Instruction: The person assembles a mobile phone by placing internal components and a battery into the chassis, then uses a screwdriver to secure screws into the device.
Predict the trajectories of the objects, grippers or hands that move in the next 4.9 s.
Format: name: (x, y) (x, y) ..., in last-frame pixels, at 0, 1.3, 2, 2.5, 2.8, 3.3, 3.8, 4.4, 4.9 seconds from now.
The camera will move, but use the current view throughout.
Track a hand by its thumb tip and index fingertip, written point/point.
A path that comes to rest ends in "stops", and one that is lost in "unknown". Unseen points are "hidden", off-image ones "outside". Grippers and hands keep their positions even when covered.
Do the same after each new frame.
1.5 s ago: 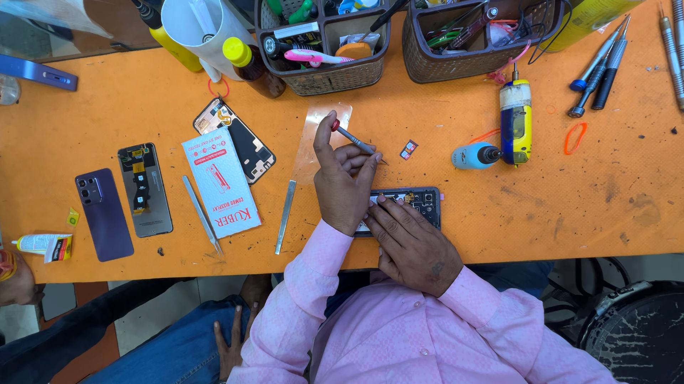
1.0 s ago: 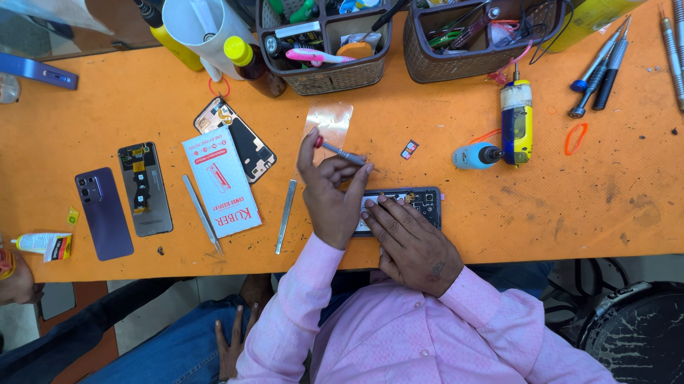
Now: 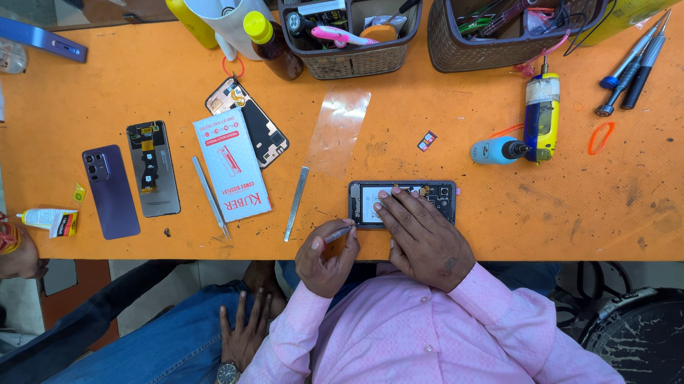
red-capped precision screwdriver: (337, 235) (351, 236) (353, 235) (350, 234) (352, 234) (354, 160) (372, 147) (316, 192) (312, 206)
left hand: (353, 230)/(316, 236) (368, 238)/(346, 243) (362, 244)/(347, 246) (357, 227)/(347, 233) (357, 233)/(343, 235) (374, 175)/(330, 142) (387, 162)/(348, 125) (346, 198)/(281, 177) (336, 211)/(279, 192)

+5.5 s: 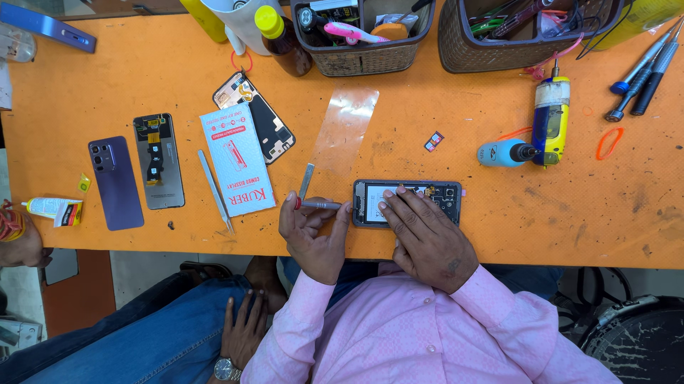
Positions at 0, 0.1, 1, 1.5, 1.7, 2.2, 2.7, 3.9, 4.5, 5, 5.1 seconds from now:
red-capped precision screwdriver: (323, 205) (323, 206) (351, 217) (347, 214) (346, 214) (354, 215) (349, 188) (357, 160) (323, 177) (321, 184) (322, 184)
left hand: (346, 209)/(294, 194) (346, 209)/(295, 195) (360, 221)/(345, 218) (358, 213)/(336, 209) (353, 222)/(336, 214) (354, 219)/(350, 215) (366, 196)/(328, 173) (378, 175)/(335, 144) (348, 186)/(291, 162) (344, 189)/(288, 169) (343, 190)/(288, 169)

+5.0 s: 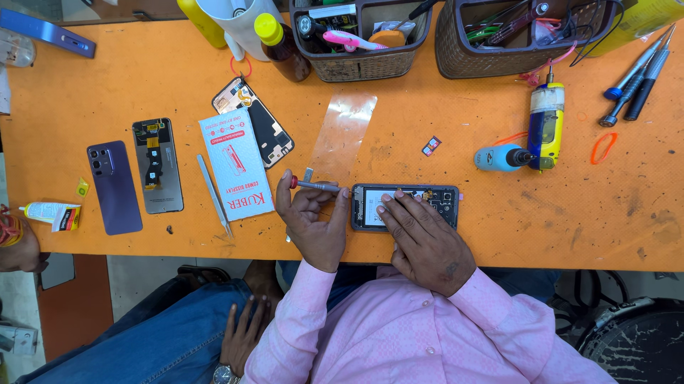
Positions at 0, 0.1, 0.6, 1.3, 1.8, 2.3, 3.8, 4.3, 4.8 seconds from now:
red-capped precision screwdriver: (322, 187) (322, 187) (321, 189) (316, 192) (315, 193) (319, 197) (383, 224) (341, 199) (335, 190)
left hand: (344, 192)/(289, 172) (343, 193)/(289, 173) (344, 194)/(287, 174) (340, 198)/(283, 180) (341, 198)/(280, 183) (343, 201)/(285, 186) (396, 226)/(366, 219) (361, 203)/(320, 192) (353, 193)/(313, 181)
right hand: (398, 246)/(382, 207) (398, 245)/(382, 207) (398, 246)/(382, 207) (385, 222)/(388, 205) (363, 202)/(366, 195) (390, 211)/(393, 206) (401, 226)/(423, 186) (390, 242)/(399, 216) (387, 245)/(390, 220)

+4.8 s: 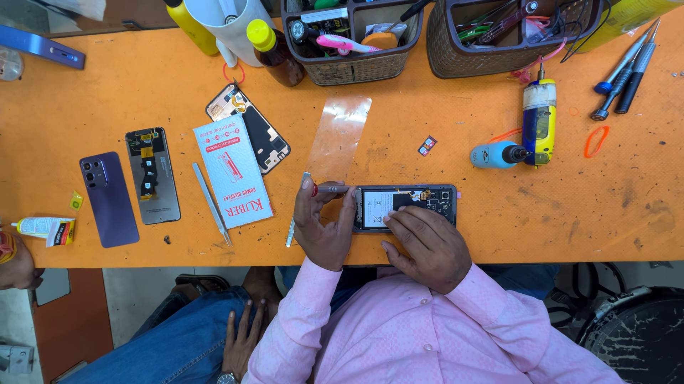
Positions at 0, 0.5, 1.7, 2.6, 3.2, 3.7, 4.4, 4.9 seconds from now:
red-capped precision screwdriver: (333, 190) hidden (348, 186) (377, 171) (396, 162) (398, 160) (399, 160) (370, 165)
left hand: (351, 193)/(311, 182) (356, 199)/(346, 188) (361, 191)/(342, 180) (357, 192)/(354, 178) (403, 173)/(380, 146) (404, 172)/(384, 143) (407, 172)/(387, 142) (385, 179)/(344, 150)
right hand: (387, 243)/(389, 218) (386, 241)/(387, 216) (396, 235)/(388, 215) stops

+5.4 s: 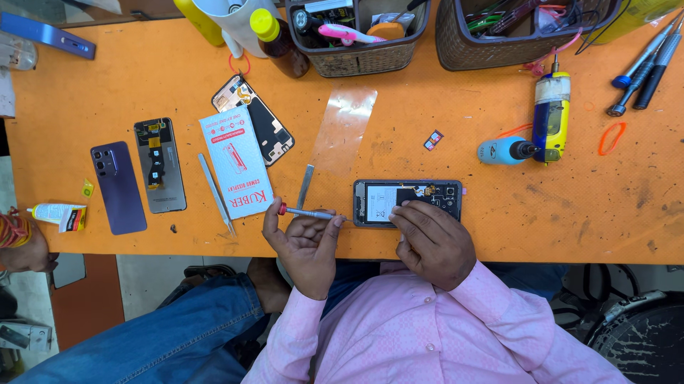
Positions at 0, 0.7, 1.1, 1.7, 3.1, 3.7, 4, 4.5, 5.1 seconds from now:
red-capped precision screwdriver: (311, 213) (319, 218) (347, 235) (350, 237) (335, 223) (397, 135) (399, 136) (384, 143) (322, 204)
left hand: (336, 222)/(281, 198) (341, 226)/(291, 205) (359, 234)/(338, 237) (355, 239)/(343, 240) (350, 225)/(321, 212) (412, 155)/(376, 103) (414, 157)/(381, 103) (403, 161)/(359, 114) (347, 215)/(291, 187)

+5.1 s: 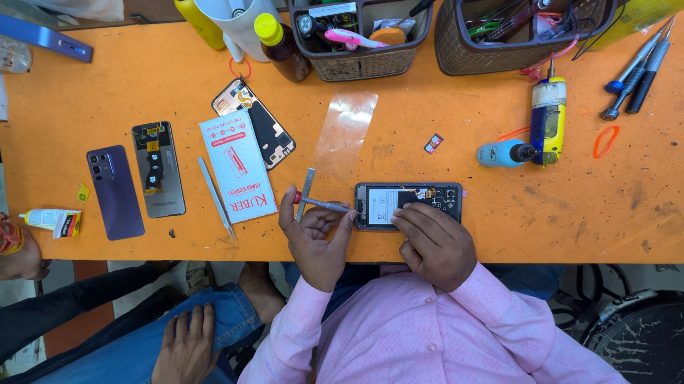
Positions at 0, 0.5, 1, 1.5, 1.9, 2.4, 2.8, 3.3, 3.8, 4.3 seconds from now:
red-capped precision screwdriver: (325, 205) (330, 205) (353, 219) (363, 223) (359, 220) hidden hidden hidden (350, 219) (371, 141)
left hand: (349, 215)/(294, 188) (353, 216)/(303, 188) (362, 224)/(348, 213) (367, 233)/(362, 229) (365, 227)/(351, 223) (369, 218)/(354, 214) (363, 222)/(355, 218) (360, 226)/(355, 220) (357, 221)/(332, 207) (388, 157)/(346, 113)

